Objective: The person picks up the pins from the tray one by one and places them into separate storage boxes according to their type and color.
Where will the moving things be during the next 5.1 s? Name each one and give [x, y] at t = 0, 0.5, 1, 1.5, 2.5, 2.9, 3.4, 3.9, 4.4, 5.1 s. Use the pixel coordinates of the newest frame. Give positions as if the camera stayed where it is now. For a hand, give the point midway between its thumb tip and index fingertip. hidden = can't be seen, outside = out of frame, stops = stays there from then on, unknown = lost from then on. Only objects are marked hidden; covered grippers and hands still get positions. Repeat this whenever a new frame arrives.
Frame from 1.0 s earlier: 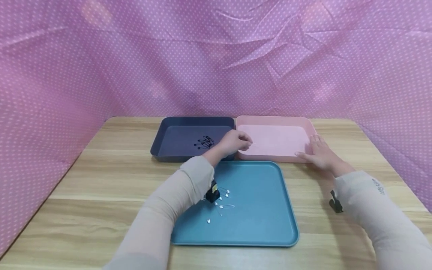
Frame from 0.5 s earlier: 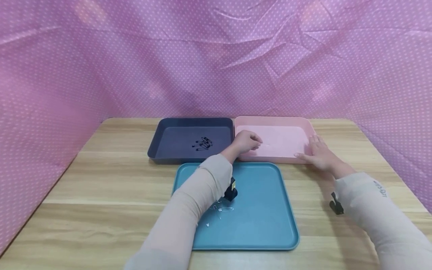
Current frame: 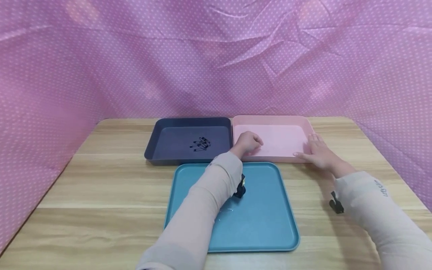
left hand: [257, 146] [259, 147] [261, 144] [261, 140] [243, 149] [232, 163] [223, 175] [218, 185] [216, 191] [216, 191]

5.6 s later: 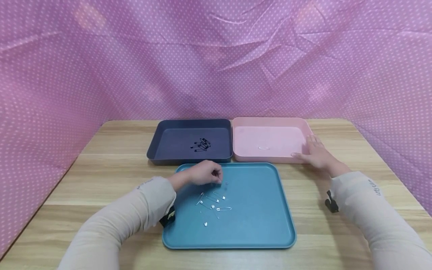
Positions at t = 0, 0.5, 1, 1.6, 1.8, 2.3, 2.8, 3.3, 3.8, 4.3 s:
silver safety pin: [223, 183] [235, 164] [247, 147] [257, 145] stops
left hand: [218, 182] [229, 165] [241, 148] [250, 144] [253, 144] [254, 143] [251, 144] [251, 144] [255, 139] [253, 139]

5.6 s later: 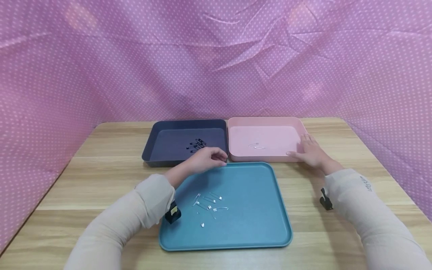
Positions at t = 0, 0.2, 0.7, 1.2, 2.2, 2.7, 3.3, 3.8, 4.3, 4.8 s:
silver safety pin: [196, 199] [196, 199] [196, 199] [196, 199] [198, 197] [199, 195] [209, 180] [227, 164] [238, 155] [248, 148]
left hand: [223, 161] [218, 166] [205, 176] [196, 186] [194, 194] [194, 193] [208, 175] [225, 161] [236, 150] [246, 143]

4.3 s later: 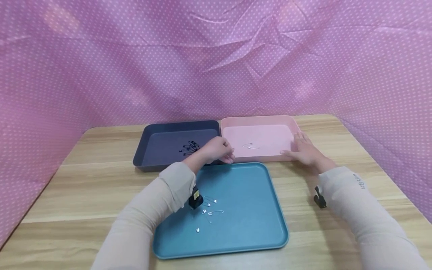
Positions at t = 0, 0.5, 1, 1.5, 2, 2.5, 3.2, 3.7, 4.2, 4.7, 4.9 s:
silver safety pin: [232, 157] [242, 149] [248, 144] stops
left hand: [230, 152] [239, 144] [245, 144] [243, 141] [240, 140] [241, 138] [243, 135] [239, 142] [233, 150] [222, 161] [218, 167]

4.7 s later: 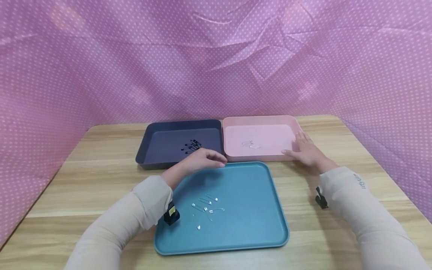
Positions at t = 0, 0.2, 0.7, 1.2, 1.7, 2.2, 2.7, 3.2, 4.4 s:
silver safety pin: [212, 197] [212, 197] [212, 197] [212, 197] [212, 197] [213, 198] [215, 183] [230, 157] hidden
left hand: [222, 163] [218, 168] [207, 182] [206, 190] [207, 194] [205, 197] [208, 182] [223, 153] unknown

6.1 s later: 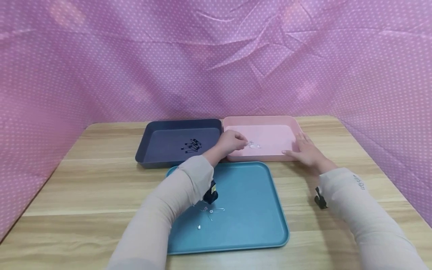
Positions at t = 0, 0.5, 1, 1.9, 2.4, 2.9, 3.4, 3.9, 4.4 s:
silver safety pin: [207, 199] [207, 199] [207, 199] [207, 199] [207, 199] [206, 200] [206, 201] [216, 176] [234, 156]
left hand: [244, 143] [237, 152] [223, 163] [202, 188] [200, 195] [200, 198] [200, 197] [209, 174] [227, 154]

